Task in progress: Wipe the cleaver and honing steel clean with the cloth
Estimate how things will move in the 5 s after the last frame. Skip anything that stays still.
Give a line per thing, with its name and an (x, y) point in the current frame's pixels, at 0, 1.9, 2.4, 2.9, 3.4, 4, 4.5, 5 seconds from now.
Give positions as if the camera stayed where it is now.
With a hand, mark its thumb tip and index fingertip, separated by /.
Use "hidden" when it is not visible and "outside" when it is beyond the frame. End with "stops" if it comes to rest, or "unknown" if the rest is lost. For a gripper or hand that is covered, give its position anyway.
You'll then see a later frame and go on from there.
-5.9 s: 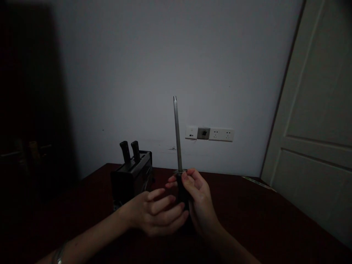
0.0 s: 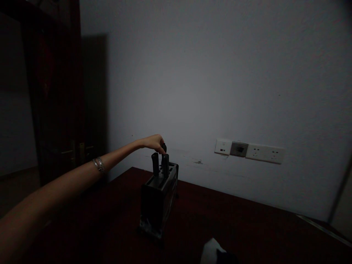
black and white cloth: (217, 254) outside outside (227, 262) outside outside outside outside
left hand: (165, 154)/(162, 153) (184, 127)/(187, 123) outside/(227, 254) (231, 260)/(228, 253) outside/(252, 256) outside/(243, 261) outside/(252, 258) (244, 261)/(240, 249)

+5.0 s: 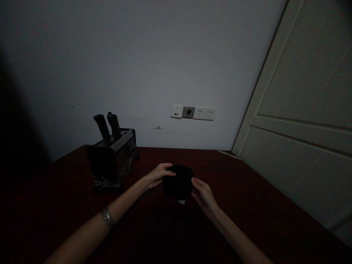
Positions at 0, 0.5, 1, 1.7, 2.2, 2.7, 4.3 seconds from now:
black and white cloth: (178, 183) (179, 181) (188, 178) (259, 224) (263, 232) (262, 236) hidden
left hand: (176, 175)/(176, 172) (169, 180)/(171, 176) (175, 170)/(174, 168) (240, 227)/(246, 221) outside/(281, 251) outside/(252, 234) (106, 142)/(105, 144)
right hand: (191, 180)/(190, 180) (196, 177)/(197, 179) (206, 171)/(206, 171) (264, 206)/(261, 205) (270, 224)/(261, 209) (259, 223)/(253, 202) (126, 139)/(124, 135)

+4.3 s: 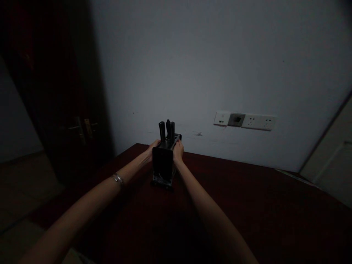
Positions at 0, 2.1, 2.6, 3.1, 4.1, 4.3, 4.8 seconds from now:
honing steel with black handle: (168, 130) hidden (278, 148) stops
black knife block: (166, 161) hidden (276, 203) stops
cleaver with black handle: (162, 133) hidden (298, 161) stops

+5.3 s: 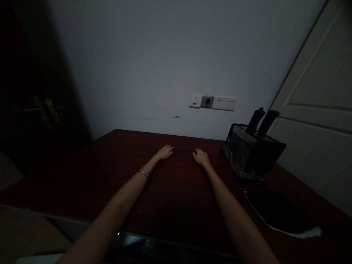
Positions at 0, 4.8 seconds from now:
black knife block: (253, 153) (136, 135)
left hand: (174, 153)/(174, 148) (127, 116)/(130, 116)
right hand: (191, 154)/(194, 150) (153, 124)/(154, 121)

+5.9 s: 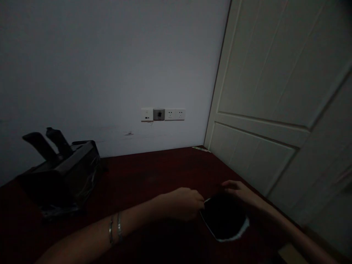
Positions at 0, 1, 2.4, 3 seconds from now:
black and white cloth: (224, 216) (181, 200) outside outside
left hand: (197, 212)/(204, 212) (161, 212)/(165, 211) outside (36, 154)/(46, 145)
right hand: (227, 191)/(224, 187) (191, 187)/(190, 179) (78, 236)/(72, 236) (119, 208)/(116, 210)

